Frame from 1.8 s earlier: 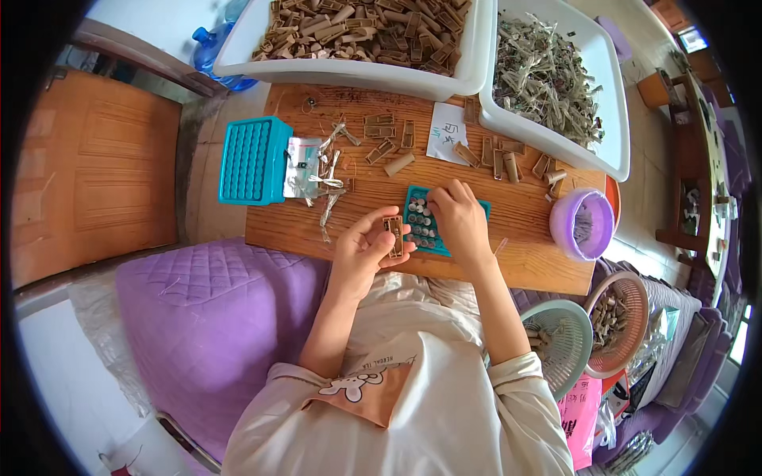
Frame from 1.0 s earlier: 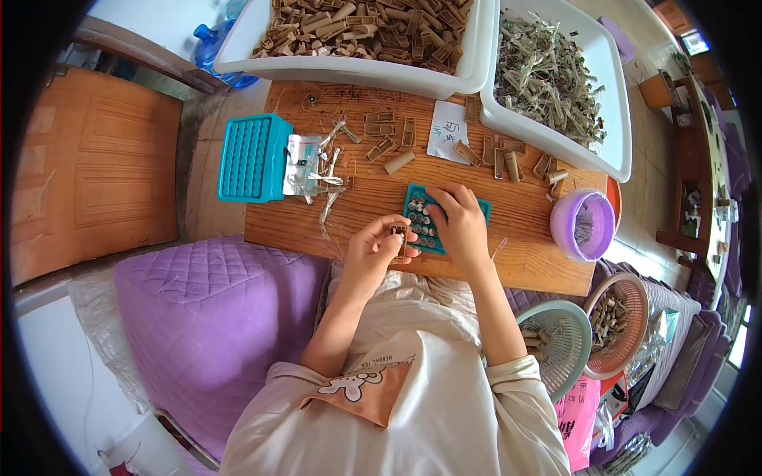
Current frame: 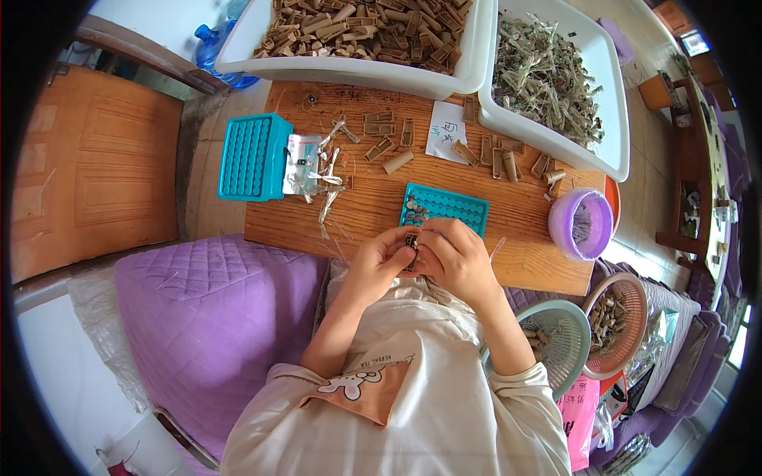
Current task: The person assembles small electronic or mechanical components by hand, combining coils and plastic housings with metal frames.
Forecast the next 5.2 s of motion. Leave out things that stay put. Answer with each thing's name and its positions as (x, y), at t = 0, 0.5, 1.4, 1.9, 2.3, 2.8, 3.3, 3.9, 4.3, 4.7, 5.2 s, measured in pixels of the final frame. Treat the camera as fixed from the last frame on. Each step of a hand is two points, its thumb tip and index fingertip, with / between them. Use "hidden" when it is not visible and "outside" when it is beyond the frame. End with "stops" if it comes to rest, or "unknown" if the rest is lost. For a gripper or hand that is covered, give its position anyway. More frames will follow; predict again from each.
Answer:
brown plastic housing half with circuit: (411, 245) (402, 252) (428, 252) (457, 256) (453, 256) (445, 244) (432, 217) (450, 231) (451, 255) (459, 269) (468, 258)
brown plastic housing half: (464, 152) (464, 152) (464, 152) (464, 152) (464, 152) (464, 153) (498, 175) (464, 234) (454, 247) (462, 264) (473, 255)
left hand: (411, 247)/(418, 230) (406, 257)/(418, 248) (428, 258)/(433, 240) (454, 265)/(458, 240) (454, 269)/(456, 245) (447, 252)/(459, 237) (419, 209)/(429, 190) (453, 243)/(451, 204) (464, 267)/(461, 229) (467, 286)/(472, 252) (459, 260)/(482, 240)
right hand: (426, 249)/(428, 239) (438, 223)/(439, 204) (440, 250)/(445, 248) (465, 259)/(469, 261) (458, 264)/(468, 261) (461, 185)/(472, 169) (495, 193)/(497, 176) (464, 254)/(473, 233) (451, 260)/(464, 241) (441, 276)/(447, 257) (457, 281)/(466, 259)

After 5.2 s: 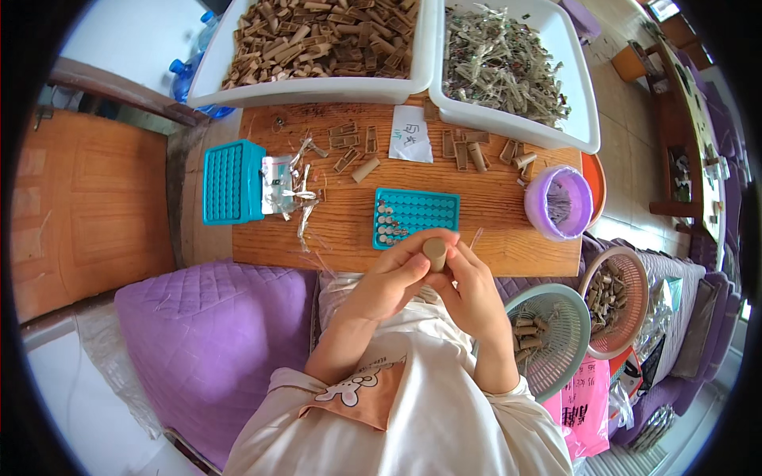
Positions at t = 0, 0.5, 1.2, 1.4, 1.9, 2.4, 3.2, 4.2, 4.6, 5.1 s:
brown plastic housing half with circuit: (435, 252) (429, 251) (427, 251) (426, 251) (416, 251) (418, 252) (411, 245) (420, 268) (426, 271) (427, 263)
brown plastic housing half: (436, 249) (437, 249) (434, 249) (433, 250) (422, 250) (423, 251) (413, 244) (424, 269) (429, 272) (429, 263)
left hand: (421, 255)/(446, 232) (409, 250)/(426, 226) (406, 236)/(432, 226) (406, 237)/(433, 227) (396, 235)/(424, 228) (400, 233)/(426, 230) (391, 229)/(420, 228) (411, 256)/(429, 240) (421, 262)/(435, 244) (423, 248)/(436, 238)
right hand: (429, 277)/(435, 253) (555, 188)/(555, 180) (566, 195)/(564, 192) (563, 193)/(564, 188) (556, 195)/(555, 182) (569, 214)/(571, 200) (571, 203)/(572, 197) (449, 265)/(453, 249) (452, 268)/(460, 254) (444, 266)/(448, 254)

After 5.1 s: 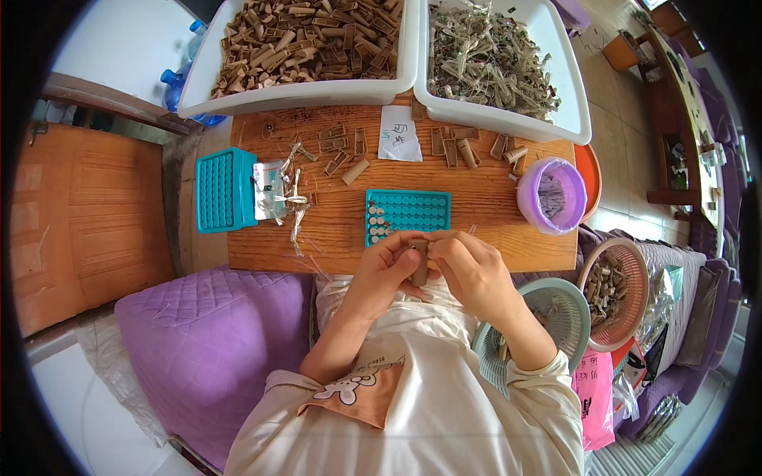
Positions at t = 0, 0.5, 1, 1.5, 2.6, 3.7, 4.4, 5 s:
brown plastic housing half with circuit: (419, 262) (414, 250) (388, 229) (392, 228) (390, 232) (439, 244) hidden hidden
brown plastic housing half: (420, 262) (415, 250) (390, 228) (393, 225) (391, 229) (441, 243) hidden hidden
coiled silver LED wire bundle: hidden hidden (416, 251) (424, 255) (442, 252) (497, 247) hidden hidden
left hand: (414, 248)/(428, 237) (406, 234)/(424, 227) (360, 211)/(397, 199) (367, 228)/(381, 194) (369, 241)/(376, 202) (432, 254)/(428, 223) (406, 213)/(406, 206) (344, 175)/(345, 158)
right hand: (437, 264)/(439, 252) (433, 242)/(435, 234) (425, 274)/(422, 211) (428, 253)/(418, 236) (462, 250)/(443, 250) (483, 252)/(491, 243) (537, 351)/(540, 337) (490, 90)/(491, 83)

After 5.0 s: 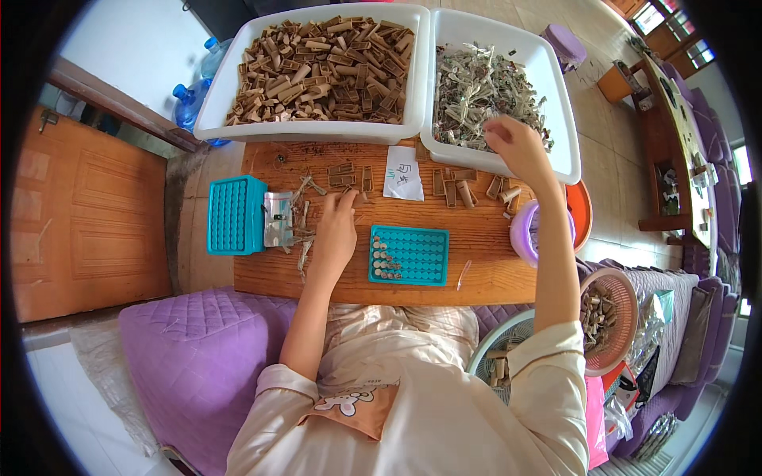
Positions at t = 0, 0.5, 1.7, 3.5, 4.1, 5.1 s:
brown plastic housing half: (354, 199) (354, 221) (385, 268) (386, 289) (383, 299) (402, 295)
coiled silver LED wire bundle: hidden (500, 108) (492, 215) (422, 307) (423, 315) (417, 327)
left hand: (351, 209)/(353, 193) (344, 225)/(344, 221) (404, 262)/(408, 268) (421, 279)/(415, 273) (419, 303)/(418, 298) (399, 289)/(422, 268)
right hand: (490, 135)/(491, 128) (502, 93)/(495, 98) (534, 232)/(509, 245) (431, 325)/(438, 314) (460, 336)/(455, 321) (453, 286)/(457, 278)

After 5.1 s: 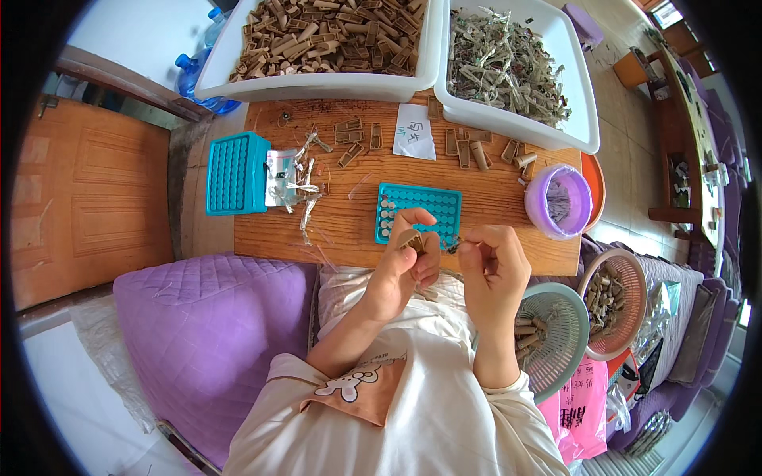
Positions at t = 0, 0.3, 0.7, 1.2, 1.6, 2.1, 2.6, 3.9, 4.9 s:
brown plastic housing half: (413, 245) (406, 229) (435, 255) (428, 269) (423, 251) (422, 242) (412, 228) (375, 238) (381, 249)
left hand: (409, 245)/(433, 225) (405, 233)/(422, 218) (446, 274)/(441, 235) (438, 292)/(443, 238) (417, 261)/(438, 227) (417, 251)/(425, 216) (409, 233)/(411, 206) (376, 235)/(375, 213) (379, 244)/(385, 227)
right hand: (466, 246)/(471, 238) (466, 242)/(469, 234) (451, 252)/(458, 247) (444, 280)/(443, 273) (437, 277)/(435, 257) (449, 259)/(459, 234) (438, 248)/(445, 201) (408, 229)/(409, 220) (399, 240)/(399, 231)

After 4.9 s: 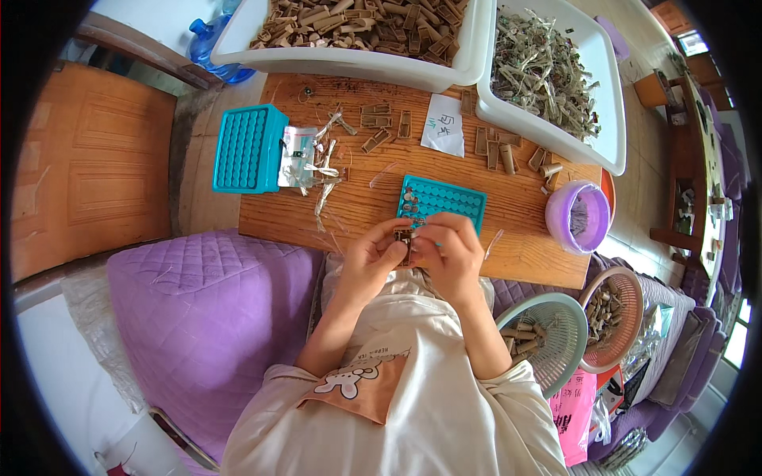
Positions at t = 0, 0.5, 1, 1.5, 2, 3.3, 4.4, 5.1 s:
brown plastic housing half: (402, 245) (388, 245) (413, 253) (441, 274) (428, 254) (428, 227) (458, 248) (443, 228)
brown plastic housing half: (507, 158) (507, 158) (507, 158) (507, 158) (509, 155) (500, 210) (460, 238) (449, 226)
left hand: (402, 240)/(408, 222) (390, 241)/(399, 228) (413, 255)/(420, 236) (438, 284)/(444, 259) (431, 247)/(439, 232) (418, 225)/(426, 199) (467, 262)/(466, 224) (435, 220)/(454, 207)
right hand: (422, 238)/(425, 230) (434, 239)/(437, 227) (430, 252)/(436, 243) (453, 274)/(458, 235) (507, 168)/(519, 154) (487, 230)/(500, 202) (446, 262)/(459, 242) (501, 245)/(504, 228)

